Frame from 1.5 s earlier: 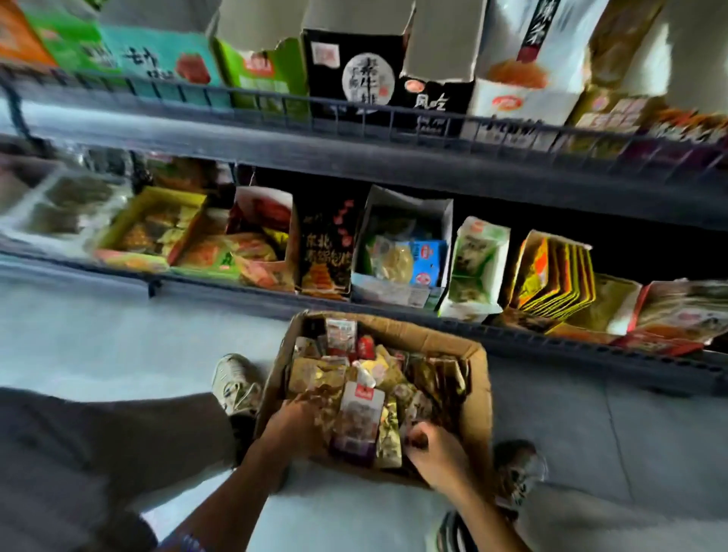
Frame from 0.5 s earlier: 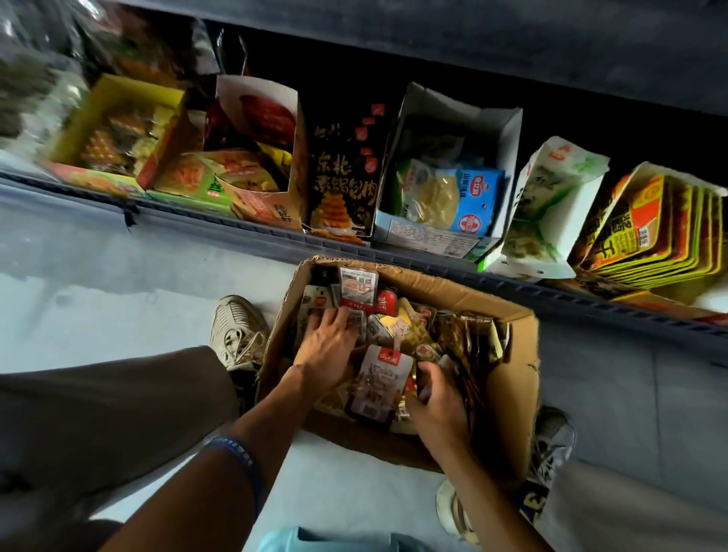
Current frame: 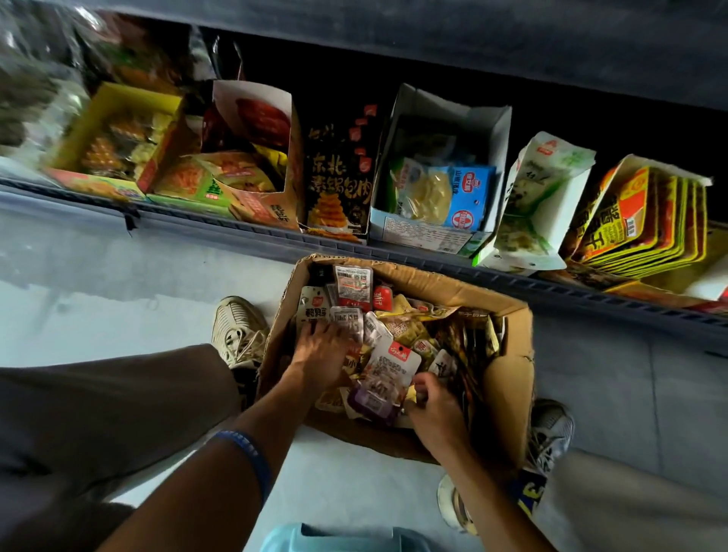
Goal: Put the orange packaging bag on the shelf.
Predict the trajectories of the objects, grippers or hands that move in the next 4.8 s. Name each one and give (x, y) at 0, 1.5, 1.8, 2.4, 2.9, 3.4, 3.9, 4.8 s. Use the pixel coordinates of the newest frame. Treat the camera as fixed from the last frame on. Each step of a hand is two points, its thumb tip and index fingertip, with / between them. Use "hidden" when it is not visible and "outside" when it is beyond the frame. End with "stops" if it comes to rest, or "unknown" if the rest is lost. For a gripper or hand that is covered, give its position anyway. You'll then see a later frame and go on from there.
bunch of gold fish snack packets: (341, 370) (461, 305) (481, 282) outside hidden hidden hidden outside
purple and white snack packet: (386, 380) (407, 377) stops
left hand: (349, 374)/(346, 326) (432, 300)/(436, 264) (445, 248)/(458, 245) outside unknown
right hand: (403, 393)/(409, 375) (479, 308)/(472, 283) (472, 304)/(474, 270) outside unknown

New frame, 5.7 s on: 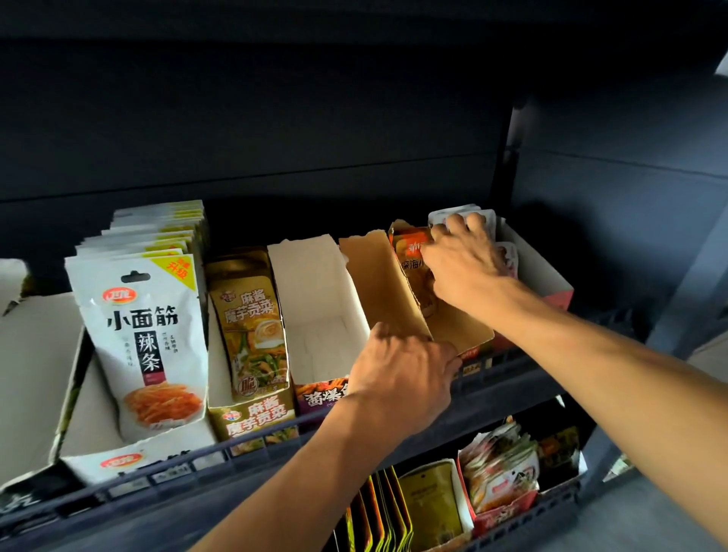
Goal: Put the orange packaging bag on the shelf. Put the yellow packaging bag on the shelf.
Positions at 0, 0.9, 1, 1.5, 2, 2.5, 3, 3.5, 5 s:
left hand: (455, 350)/(436, 365) outside outside outside outside outside outside outside outside
right hand: (443, 270)/(437, 252) outside outside outside outside outside outside outside outside

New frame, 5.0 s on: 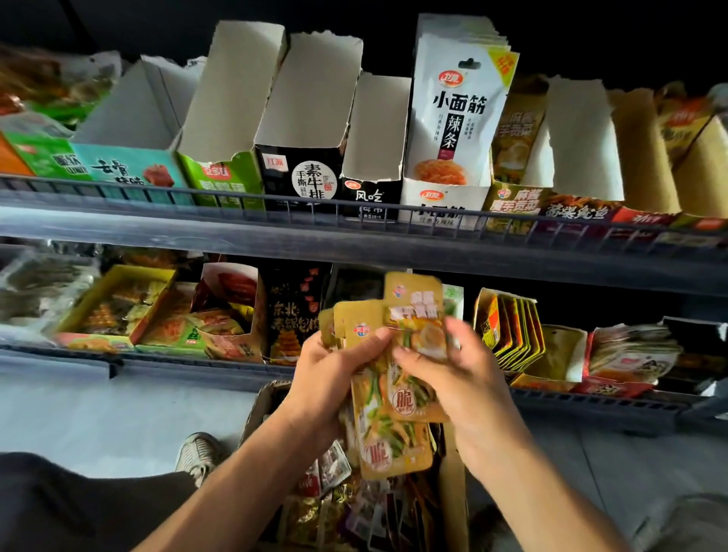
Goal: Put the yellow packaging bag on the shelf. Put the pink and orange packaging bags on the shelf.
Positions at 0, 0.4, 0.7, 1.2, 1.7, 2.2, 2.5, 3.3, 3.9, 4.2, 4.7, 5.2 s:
bunch of yellow konjac snack packets: (392, 373) (407, 359) (389, 353) (521, 211) (553, 85) (520, 129) (519, 129) hidden hidden hidden hidden (523, 142)
small red and white snack packet: (304, 455) (304, 455) (304, 455) (304, 455) (304, 455) (304, 455) (304, 455) (304, 455) (305, 448) (308, 450) (353, 420) (364, 404)
black vegetarian steak packet: hidden hidden hidden hidden hidden hidden hidden hidden hidden hidden (325, 416) (340, 413)
left hand: (385, 334)/(400, 334) (380, 346)/(391, 330) (381, 331)/(390, 327) (490, 218)/(493, 202) (502, 187)/(495, 202) stops
right hand: (395, 352)/(412, 321) (412, 355)/(410, 340) (394, 355)/(390, 324) (493, 235)/(498, 202) (534, 101)/(560, 69) (513, 148)/(538, 106) (515, 141)/(559, 92) (373, 548)/(378, 538) (317, 453)/(332, 439) (321, 426)/(341, 408) (367, 405)/(367, 404) (356, 399)/(363, 393)

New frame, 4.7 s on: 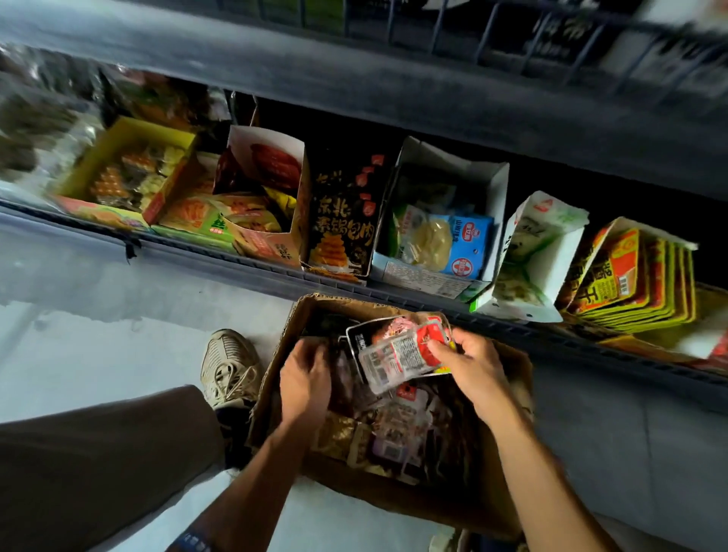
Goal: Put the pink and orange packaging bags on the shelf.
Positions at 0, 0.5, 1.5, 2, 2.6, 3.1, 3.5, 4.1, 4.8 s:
gold fish snack packet: hidden hidden hidden (534, 377) (471, 368) (555, 345) outside outside hidden
pink and white pork snack packet: hidden hidden (465, 420) (476, 408) (452, 381) (511, 375) outside outside outside
pink and white pork snack packet: hidden hidden hidden (498, 357) (407, 324) (465, 318) outside hidden hidden
gold fish snack packet: hidden hidden hidden (520, 469) (459, 477) (528, 489) outside outside outside
pink and white pork snack packet: hidden hidden hidden hidden (510, 311) (705, 240) outside hidden outside
small red and white snack packet: (404, 355) (438, 358) (365, 401) (400, 405) hidden hidden hidden hidden hidden
black vegetarian steak packet: (373, 347) (404, 360) (351, 401) (391, 433) hidden hidden hidden hidden hidden
left hand: (319, 345)/(326, 344) (424, 377)/(429, 357) (355, 411)/(376, 396) (412, 370)/(414, 395) (428, 366)/(459, 364) (522, 381)/(514, 343) outside outside outside
right hand: (426, 343)/(427, 343) (432, 349)/(435, 337) (469, 433)/(487, 414) (517, 422)/(509, 406) (481, 414)/(470, 360) (576, 341)/(607, 316) outside outside unknown

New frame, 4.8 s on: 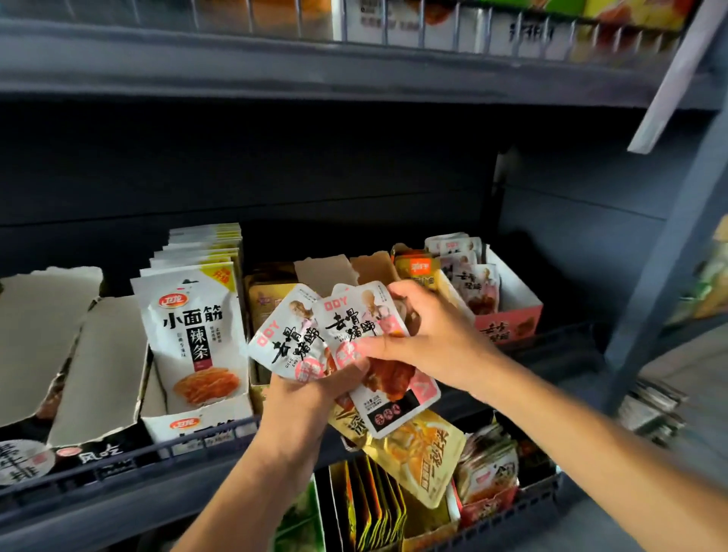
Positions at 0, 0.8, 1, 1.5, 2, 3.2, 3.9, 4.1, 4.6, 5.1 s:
pink and white pork snack packet: (378, 356) (478, 275) (472, 283) hidden hidden hidden hidden hidden hidden hidden
pink and white pork snack packet: (298, 341) (340, 333) (345, 334) (374, 302) (493, 284) (473, 286) (478, 298) (478, 298) (478, 298) hidden
gold fish snack packet: (407, 450) (416, 427) (408, 432) (423, 442) (421, 439) (428, 445) (404, 404) (423, 418) (363, 455) (467, 250)
pink and white pork snack packet: (376, 307) (386, 311) (391, 314) (420, 330) (386, 343) (392, 346) (338, 353) (340, 377) (360, 387) (335, 353)
small red and white snack packet: hidden hidden hidden hidden (343, 328) (347, 329) (287, 341) (288, 347) (306, 370) (292, 321)
black vegetarian steak packet: hidden (425, 381) (424, 390) (437, 394) (429, 395) (434, 398) (370, 444) (348, 461) (329, 479) (355, 410)
left hand: (368, 372)/(359, 342) (380, 370)/(367, 343) (383, 376)/(372, 349) (390, 376)/(388, 353) (387, 380)/(387, 348) (392, 384)/(391, 353) (339, 374)/(341, 349) (339, 383)/(346, 360) (355, 418)/(357, 406) (340, 355)/(342, 336)
right hand: (353, 346)/(374, 305) (492, 277)/(490, 262) (490, 279)/(492, 257) (390, 251)/(396, 244) (500, 264)/(504, 260) (470, 301)/(466, 303) (439, 403)/(433, 389) (442, 373)/(432, 370) (370, 457)/(379, 447) (462, 267)/(465, 250)

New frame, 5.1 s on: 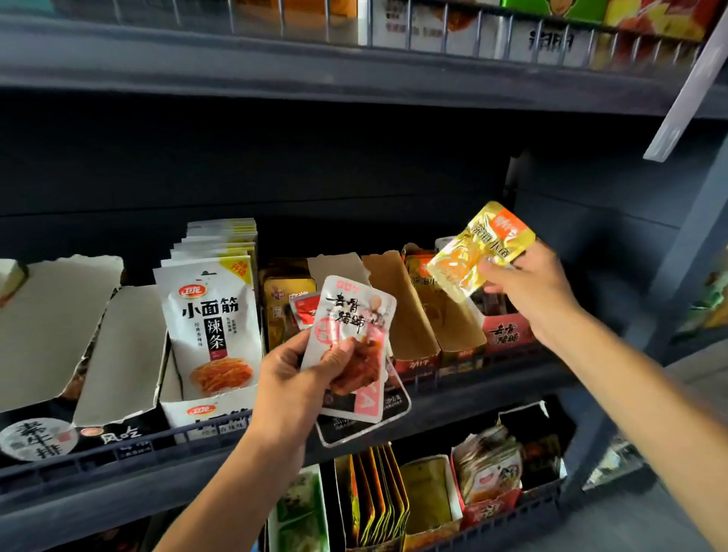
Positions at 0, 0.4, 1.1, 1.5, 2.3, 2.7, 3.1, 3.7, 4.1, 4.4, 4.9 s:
gold fish snack packet: (480, 252) (431, 291) (433, 288) (427, 283) stops
pink and white pork snack packet: (350, 347) (344, 348) (367, 356) (458, 286) (483, 288) (475, 280) stops
small red and white snack packet: (307, 315) (304, 312) (330, 316) (413, 344) (398, 336) (411, 322) (457, 264) (384, 260) (381, 281) hidden hidden
black vegetarian steak packet: (366, 404) (356, 401) (378, 406) (425, 393) (400, 387) (388, 381) (354, 353) (304, 353) (303, 358) (290, 361) (144, 377)
left hand: (353, 350)/(355, 331) (345, 349)/(349, 330) (369, 356)/(374, 337) (418, 352)/(423, 328) (395, 355)/(403, 336) (398, 362)/(392, 349) (361, 338)/(367, 321) (305, 336)/(308, 322) (307, 344)/(310, 328) (275, 370)/(267, 284) (20, 391)/(21, 313)
right hand: (473, 269)/(477, 252) (432, 287)/(442, 278) (444, 273)/(453, 252) (486, 286)/(491, 274) (491, 265)/(492, 256) (418, 301)/(421, 297) (449, 251)/(452, 248) (368, 226)/(383, 234) (375, 256)/(373, 252) (326, 278)/(321, 280) (164, 332)/(161, 317)

